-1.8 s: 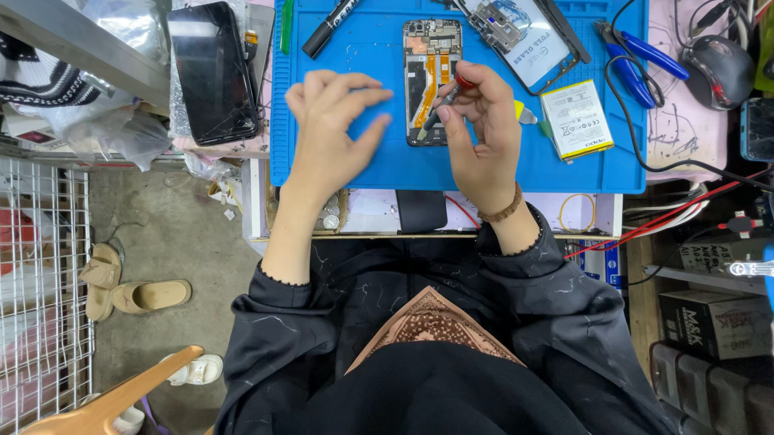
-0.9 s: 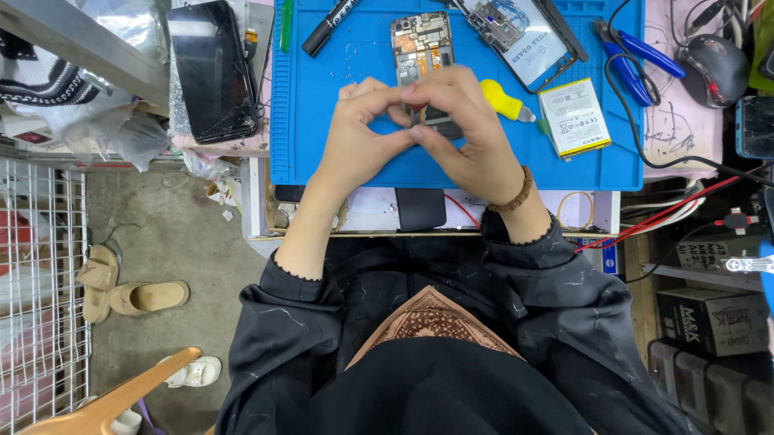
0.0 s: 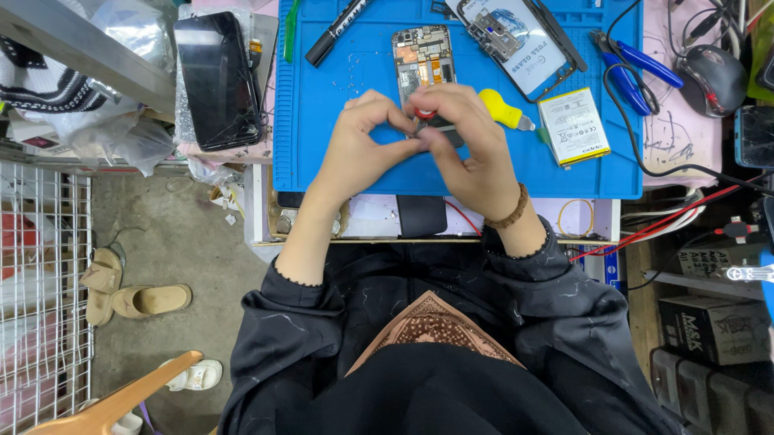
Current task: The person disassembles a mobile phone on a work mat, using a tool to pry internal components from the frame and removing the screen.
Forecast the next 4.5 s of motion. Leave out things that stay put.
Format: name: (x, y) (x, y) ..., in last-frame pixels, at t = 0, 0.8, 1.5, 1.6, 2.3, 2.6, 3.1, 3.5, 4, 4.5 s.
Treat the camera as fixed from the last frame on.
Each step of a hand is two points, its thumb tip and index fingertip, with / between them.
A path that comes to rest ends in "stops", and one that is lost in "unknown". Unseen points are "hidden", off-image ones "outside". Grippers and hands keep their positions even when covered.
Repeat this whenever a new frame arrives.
opened phone chassis with orange flex cables: (426, 80) (427, 86) (429, 78) (429, 78) (429, 78) (429, 81) (438, 78) (439, 63) stops
precision screwdriver with red cap: (423, 118) (452, 105) (513, 70) (506, 69) (495, 71) (504, 75) (503, 57) stops
small black phone speaker cover: (443, 139) (443, 139) (443, 139) (443, 139) (443, 139) (431, 132) (444, 125) (442, 119) (429, 122) (415, 119)
left hand: (424, 145)/(410, 135) (416, 150)/(413, 132) (354, 90)/(360, 73) (359, 89)/(363, 74) (406, 102)/(402, 83) (402, 97)/(386, 63) (412, 90)/(358, 23) (415, 86)/(418, 39) (411, 103)/(416, 35) (406, 115)/(423, 43)
right hand: (426, 135)/(421, 102) (450, 109)/(487, 70) (512, 82)/(522, 83) (505, 82)/(513, 85) (497, 86)/(494, 79) (505, 92)/(500, 87) (443, 163)/(442, 112) (438, 151)/(441, 114) (433, 157)/(451, 124) (422, 154)/(425, 143)

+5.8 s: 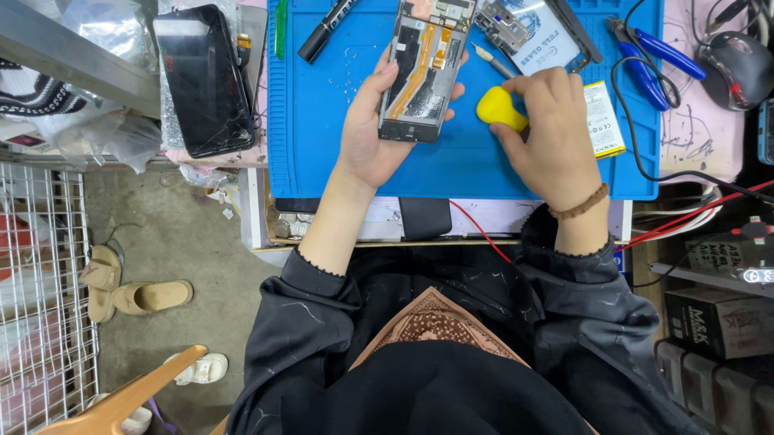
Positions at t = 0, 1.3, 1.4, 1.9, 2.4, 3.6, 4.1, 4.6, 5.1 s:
opened phone chassis with orange flex cables: (426, 66) (429, 71) (429, 71) (438, 64) (434, 73) (434, 77) (448, 78) (441, 77) (438, 73)
yellow-handled pry tool: (502, 110) (453, 131) (451, 136) (450, 94) (482, 100) (474, 126) (473, 107) (466, 111) (455, 96)
left hand: (390, 65)/(423, 29) (394, 69)/(422, 34) (394, 68)/(420, 32) (408, 79)/(432, 44) (396, 69)/(425, 38) (399, 68)/(430, 38) (409, 74)/(437, 45) stops
right hand: (497, 128)/(508, 86) (440, 140)/(460, 118) (438, 141)/(459, 121) (441, 113)/(448, 79) (466, 113)/(489, 85) (459, 139)/(481, 109) (460, 122)/(479, 93) (454, 128)/(473, 99) (446, 111)/(458, 79)

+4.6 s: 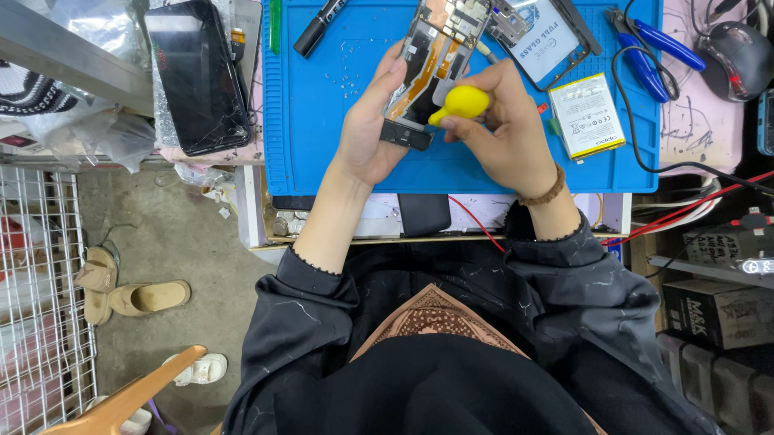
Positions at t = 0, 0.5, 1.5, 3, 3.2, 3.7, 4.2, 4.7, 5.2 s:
opened phone chassis with orange flex cables: (435, 69) (432, 65) (424, 74) (408, 87) (411, 88) stops
yellow-handled pry tool: (461, 104) (449, 88) (466, 172) (480, 168) (479, 168) (473, 164) (478, 159) (487, 168) (485, 163)
small black phone speaker cover: (405, 135) (404, 139) (410, 141) (411, 153) (412, 154) (410, 150) (408, 154) (409, 149) (413, 149)
left hand: (396, 64)/(423, 33) (398, 65)/(426, 37) (393, 83)/(413, 25) (354, 61)/(435, 54) (358, 63)/(437, 56) (363, 63)/(438, 49) (369, 56)/(442, 49) stops
right hand: (450, 122)/(468, 91) (440, 104)/(452, 71) (442, 176)/(443, 153) (463, 161)/(452, 154) (462, 162)/(451, 155) (451, 158)/(448, 152) (455, 161)/(454, 165) (462, 157)/(450, 154) (461, 158)/(449, 152)

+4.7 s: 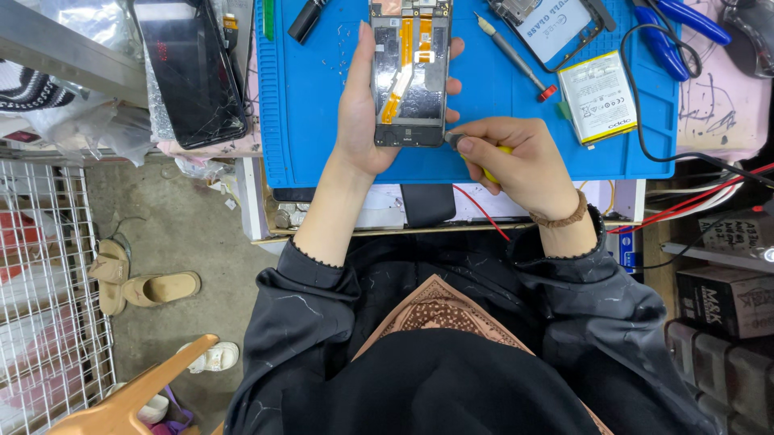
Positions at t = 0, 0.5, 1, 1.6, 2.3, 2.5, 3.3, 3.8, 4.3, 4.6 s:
opened phone chassis with orange flex cables: (410, 65) (411, 66) (420, 68) (413, 65) (423, 67) (429, 69) (445, 70) (438, 67) (409, 55) (414, 55)
yellow-handled pry tool: (491, 153) (489, 148) (475, 145) (487, 139) (479, 144) (473, 146) (460, 124) (470, 126) (513, 74) (468, 130)
left hand: (356, 32)/(436, 22) (357, 35)/(439, 23) (371, 49)/(423, 28) (359, 34)/(442, 22) (374, 34)/(451, 25) (383, 35)/(455, 29) (411, 40)/(448, 29) (401, 35)/(445, 27) (356, 25)/(436, 14) (362, 25)/(440, 15)
right hand: (465, 142)/(452, 139) (463, 143)/(451, 137) (455, 137)/(451, 125) (462, 141)/(457, 148) (458, 146)/(453, 129) (456, 143)/(456, 134) (444, 149)/(454, 139) (443, 159)/(448, 149) (485, 60)/(493, 54) (463, 139)/(456, 120)

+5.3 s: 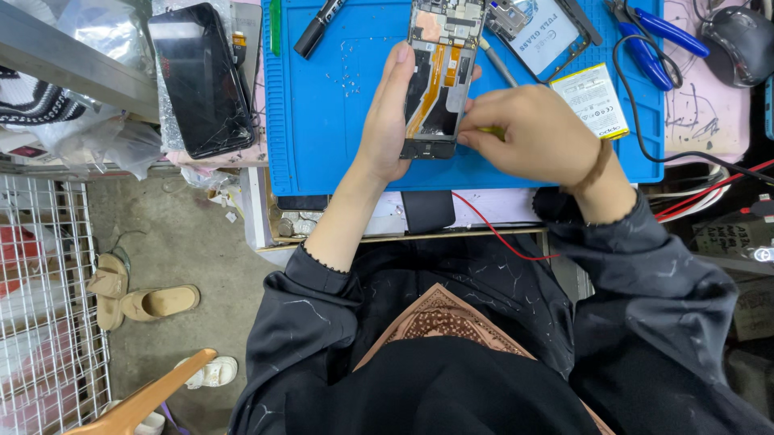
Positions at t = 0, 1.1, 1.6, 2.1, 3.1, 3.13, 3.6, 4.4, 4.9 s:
opened phone chassis with orange flex cables: (440, 79) (419, 69) (392, 63) (390, 64) (426, 71) (428, 71) (447, 79) (385, 62) (434, 76)
yellow-handled pry tool: (486, 130) (473, 128) (521, 86) (469, 56) (483, 64) stops
small black phone speaker cover: (427, 150) (430, 134) (477, 69) (466, 79) stops
left hand: (403, 51)/(444, 47) (374, 43)/(438, 30) (374, 55)/(386, 14) (343, 51)/(407, 17) (376, 52)/(446, 49) (379, 54)/(447, 48) (438, 98)/(438, 40) (346, 61)/(384, 5) (398, 58)/(464, 57)
right hand: (464, 142)/(464, 137) (445, 149)/(453, 131) (493, 88)/(509, 75) (471, 68)/(465, 50) (453, 108)/(452, 99) (455, 109)/(453, 100) (487, 93)/(484, 89) (454, 131)/(472, 86) (450, 131)/(446, 116)

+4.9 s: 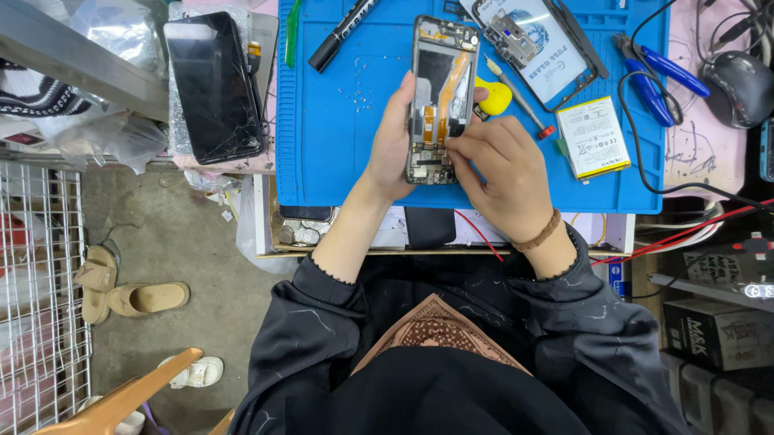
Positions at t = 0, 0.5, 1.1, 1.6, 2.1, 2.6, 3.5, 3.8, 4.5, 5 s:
left hand: (405, 80)/(470, 84) (419, 80)/(467, 90) (430, 88)/(470, 95) (439, 92)/(473, 95) (437, 91)/(475, 95) (436, 89)/(479, 103) (425, 88)/(469, 90) (428, 91)/(473, 96) (437, 90)/(477, 108) (433, 94)/(474, 107)

